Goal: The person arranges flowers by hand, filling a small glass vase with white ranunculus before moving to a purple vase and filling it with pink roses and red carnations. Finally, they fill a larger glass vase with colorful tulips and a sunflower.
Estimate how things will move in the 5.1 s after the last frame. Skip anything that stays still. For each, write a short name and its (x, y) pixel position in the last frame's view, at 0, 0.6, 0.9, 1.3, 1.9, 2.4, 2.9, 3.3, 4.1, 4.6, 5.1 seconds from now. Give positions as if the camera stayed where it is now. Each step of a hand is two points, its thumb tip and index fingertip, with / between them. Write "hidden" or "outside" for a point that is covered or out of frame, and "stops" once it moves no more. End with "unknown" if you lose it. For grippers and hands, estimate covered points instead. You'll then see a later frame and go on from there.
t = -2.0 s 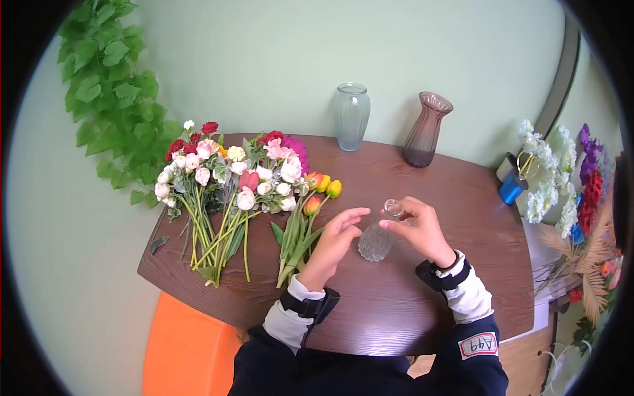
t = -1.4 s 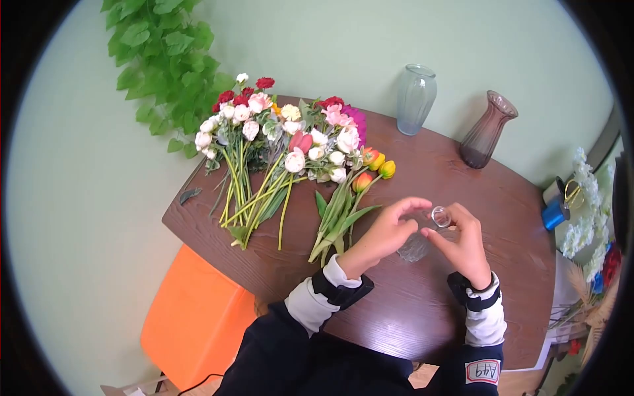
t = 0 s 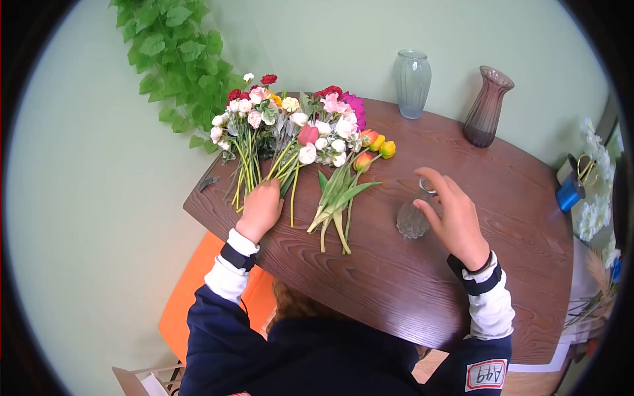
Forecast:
dark pink tulip: (294, 163) (272, 160) (262, 162) (271, 174) (281, 168) (358, 159) (379, 184) (377, 204) stops
white ranunculus stem: (283, 176) (261, 165) hidden hidden hidden (287, 184) (287, 184) (287, 184) (284, 189) (262, 197) (260, 195)
left hand: (281, 201)/(278, 190) (264, 183)/(262, 182) (260, 183)/(261, 188) (264, 194)/(265, 197) (281, 183)/(288, 189) (357, 178)/(359, 182) (379, 184)/(376, 179) (341, 156)/(341, 161) (356, 230)/(340, 226) (268, 243)/(264, 219) (270, 230)/(274, 216)

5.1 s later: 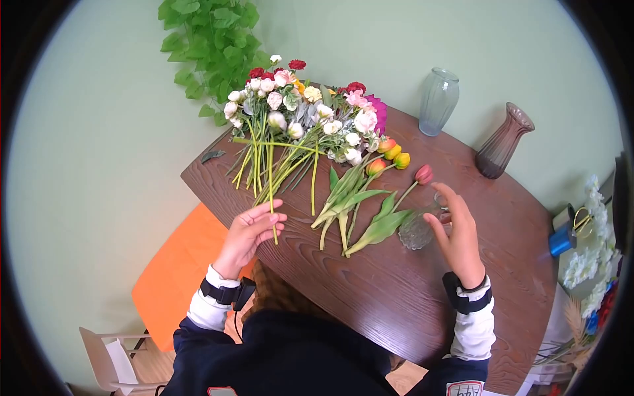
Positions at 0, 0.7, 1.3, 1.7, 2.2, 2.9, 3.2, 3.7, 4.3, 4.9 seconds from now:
white ranunculus stem: (270, 178) (304, 127) (516, 204) (548, 211) (496, 190) (463, 191) stops
white ranunculus stem: hidden hidden hidden hidden hidden hidden hidden (305, 176) (317, 169) (310, 175)
left hand: (274, 216)/(279, 203) (323, 191)/(326, 167) (438, 207)/(451, 193) (438, 220)/(447, 176) (443, 233)/(452, 192) (434, 237)/(443, 200) (361, 195)/(363, 180) (284, 187)/(281, 177) (309, 182)/(306, 182) (281, 183)/(287, 176)
right hand: (429, 216)/(438, 184) (429, 216)/(447, 186) (483, 199)/(478, 188) (530, 202)/(519, 198) (461, 205)/(466, 203) (455, 205)/(461, 205) (453, 205)/(459, 207) stops

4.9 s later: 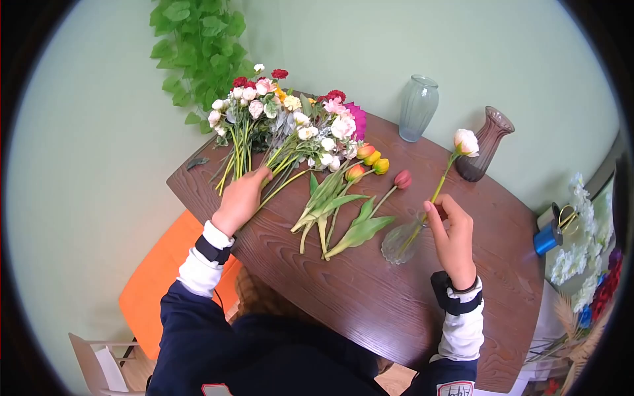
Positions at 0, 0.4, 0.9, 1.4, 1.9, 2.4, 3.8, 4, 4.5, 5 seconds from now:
white ranunculus stem: (289, 181) (293, 184) (302, 179) (343, 199) (435, 170) (501, 207) (481, 191) (453, 194) (448, 195) (455, 194)
left hand: (262, 189)/(267, 182) (268, 204)/(264, 202) (293, 194)/(290, 194) (333, 221)/(334, 219) (399, 213)/(402, 202) (409, 226)/(419, 212) (420, 238)/(427, 209) stops
right hand: (427, 206)/(432, 210) (428, 204)/(433, 209) (428, 205)/(433, 210) (428, 206)/(433, 210) (436, 208)/(443, 196) (481, 204)/(475, 202) (457, 197)/(460, 208) (429, 210)/(439, 211) (438, 206)/(442, 206) (447, 205)/(446, 201)

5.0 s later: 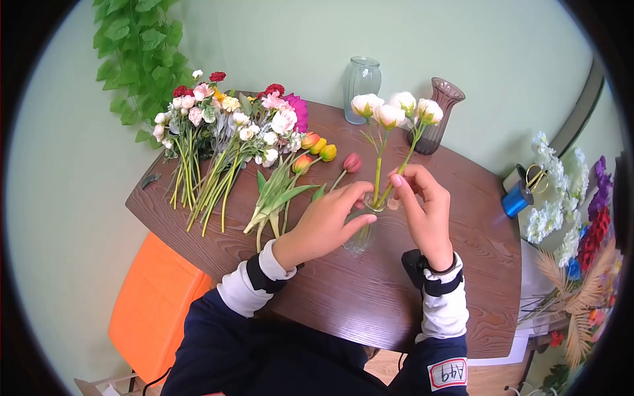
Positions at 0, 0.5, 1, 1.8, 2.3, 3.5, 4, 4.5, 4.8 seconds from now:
white ranunculus stem: (401, 169) (388, 173) (382, 172) stops
pale pinkish-white ranunculus stem: hidden hidden hidden (218, 167) (271, 153) (463, 160) (419, 157) (392, 175) (386, 176)
left hand: (371, 220)/(373, 189) (374, 222)/(373, 190) (295, 189)/(300, 176) (217, 172)/(213, 170) (270, 168)/(267, 161) (365, 220)/(369, 184) (370, 221)/(372, 187) (370, 217)/(373, 188) (368, 215)/(372, 187)
right hand: (394, 181)/(394, 177) (383, 189)/(387, 181) (376, 193)/(382, 184) (376, 194)/(383, 186) (382, 192)/(392, 180) (448, 176)/(444, 162) (393, 189)/(396, 182) (389, 191)/(392, 184) (385, 193)/(388, 185)

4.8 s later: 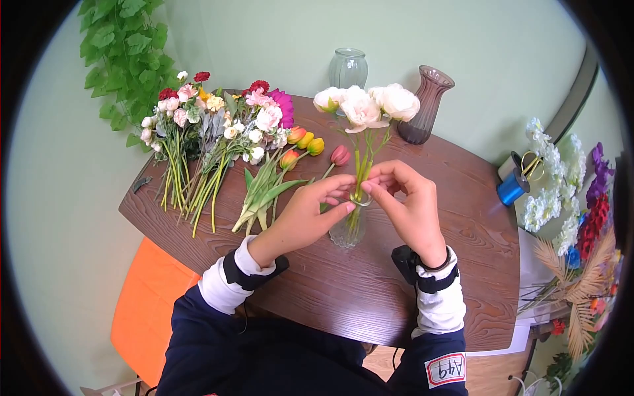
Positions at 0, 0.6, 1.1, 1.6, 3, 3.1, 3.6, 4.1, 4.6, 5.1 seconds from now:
white ranunculus bud spray: (220, 176) (220, 176) (218, 171) (212, 145) (210, 144) (212, 144) (223, 159) (229, 166) (232, 166) (234, 161)
left hand: (353, 208)/(357, 178) (343, 204)/(350, 180) (215, 186)/(213, 180) (213, 154)/(222, 149) (216, 149)/(213, 146) (214, 148)/(215, 144) (220, 158)/(220, 154) (225, 187)/(221, 172) (226, 191)/(218, 163) (223, 184)/(217, 163)
right hand: (369, 184)/(372, 176) (362, 191)/(370, 187) stops

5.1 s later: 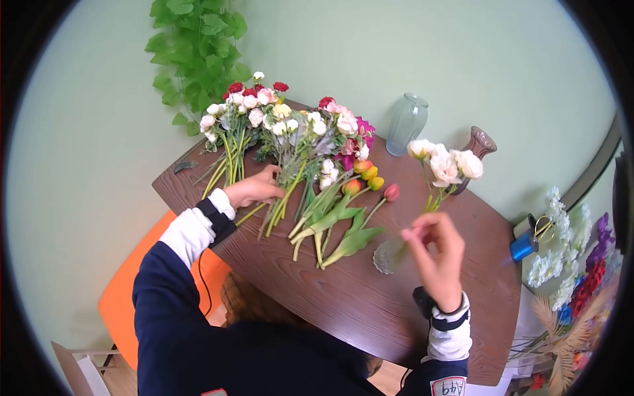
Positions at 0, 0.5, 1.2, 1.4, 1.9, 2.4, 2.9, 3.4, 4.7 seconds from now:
white ranunculus bud spray: (298, 174) (294, 179) (302, 173) (315, 163) (336, 151) (343, 137) (345, 118) (509, 186) (451, 194)
pink flowers with grey-green foliage: (325, 143) (314, 137) (289, 119) (284, 118) (280, 115) (305, 128) (310, 133) stops
left hand: (284, 194)/(278, 172) (308, 162)/(302, 137) (290, 145)/(281, 130) (286, 143)/(278, 128) (286, 144)/(274, 132) (291, 151)/(282, 133) (323, 165)/(327, 157) (407, 253)/(414, 207) (417, 233)/(424, 207)
right hand: (404, 233)/(413, 226) (296, 180)/(303, 183) (300, 163)/(299, 167) (314, 153)/(312, 148) (341, 135)/(337, 125) (352, 119)/(350, 105) (347, 125)/(342, 117) (497, 194)/(495, 185) (436, 205)/(439, 203)

